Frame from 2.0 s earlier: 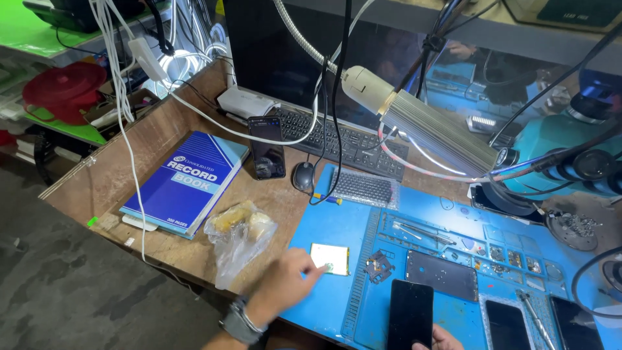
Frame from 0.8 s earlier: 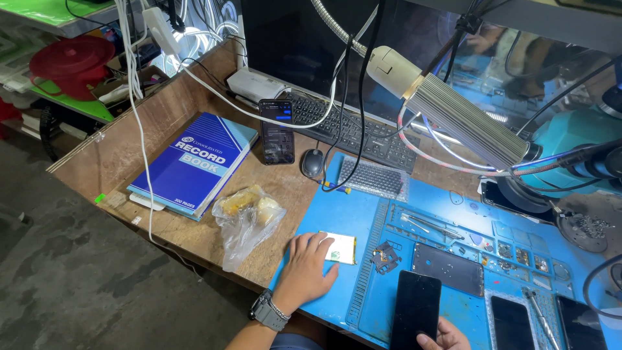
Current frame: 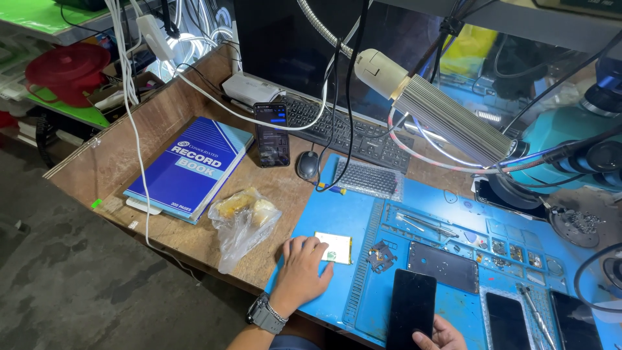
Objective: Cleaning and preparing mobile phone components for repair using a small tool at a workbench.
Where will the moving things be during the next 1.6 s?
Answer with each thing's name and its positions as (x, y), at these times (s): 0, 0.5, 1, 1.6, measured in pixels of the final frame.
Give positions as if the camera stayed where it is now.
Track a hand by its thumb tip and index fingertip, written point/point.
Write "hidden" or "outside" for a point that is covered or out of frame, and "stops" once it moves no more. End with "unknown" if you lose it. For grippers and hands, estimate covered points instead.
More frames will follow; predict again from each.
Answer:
left hand: (332, 265)/(327, 251) (333, 264)/(327, 245) (333, 264)/(326, 249) (321, 255)/(329, 249)

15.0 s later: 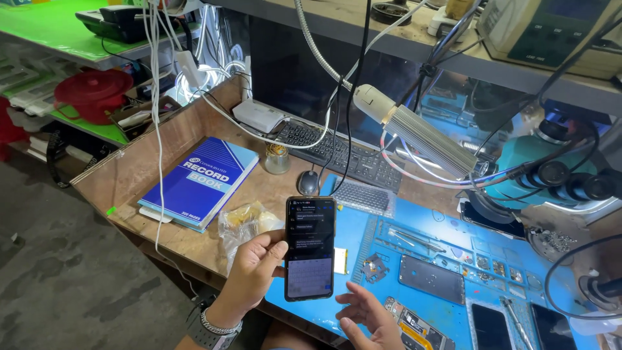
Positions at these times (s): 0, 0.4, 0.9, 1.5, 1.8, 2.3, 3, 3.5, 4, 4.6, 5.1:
black smartphone with lit chat screen: (310, 248) (316, 249) (318, 252) (318, 252) (320, 257) (342, 273) (349, 276) (350, 280) stops
left hand: (286, 243)/(300, 234) (292, 244)/(306, 234) (293, 246)/(308, 235) (293, 245)/(308, 236) (295, 251)/(310, 244) (319, 284)/(331, 274) (327, 302)/(336, 293) (331, 310)/(333, 301) (327, 309)/(337, 290) stops
right hand: (340, 315)/(348, 281) (347, 316)/(344, 274) (348, 317)/(337, 285) (347, 314)/(339, 282) (339, 314)/(344, 271) (350, 319)/(340, 271) (356, 323)/(347, 273) (340, 312)/(344, 276) (344, 324)/(347, 274) (365, 298)/(345, 282) (360, 324)/(348, 281)

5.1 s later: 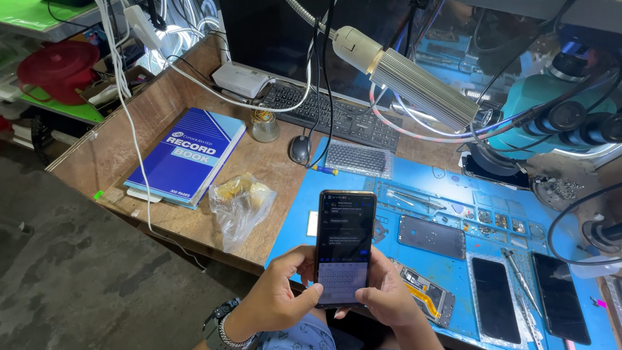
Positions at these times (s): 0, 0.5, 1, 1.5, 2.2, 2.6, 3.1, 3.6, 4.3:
left hand: (320, 282)/(332, 261) (323, 282)/(332, 260) (322, 282)/(332, 261) (326, 282)/(333, 258) (321, 285)/(332, 262) (324, 286)/(333, 264) (323, 285)/(334, 262) (327, 284)/(338, 257) (333, 299)/(334, 250)
right hand: (356, 290)/(344, 247) (358, 286)/(345, 248) (353, 287)/(343, 246) (338, 283)/(342, 246) (358, 295)/(347, 250) (354, 293)/(347, 249) (354, 293)/(346, 250) (359, 280)/(348, 250) (374, 264)/(343, 244)

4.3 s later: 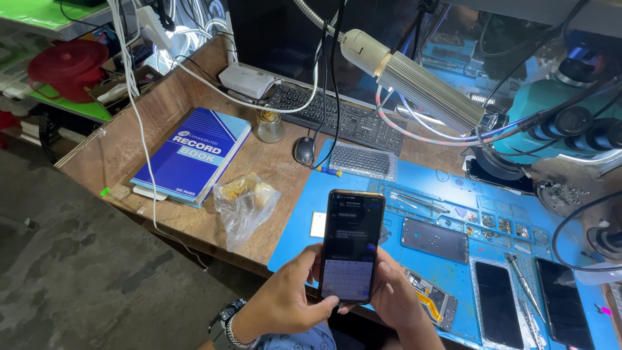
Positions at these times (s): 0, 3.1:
black smartphone with lit chat screen: (351, 247) (271, 124)
left hand: (337, 298)/(338, 250) (249, 131)/(241, 124)

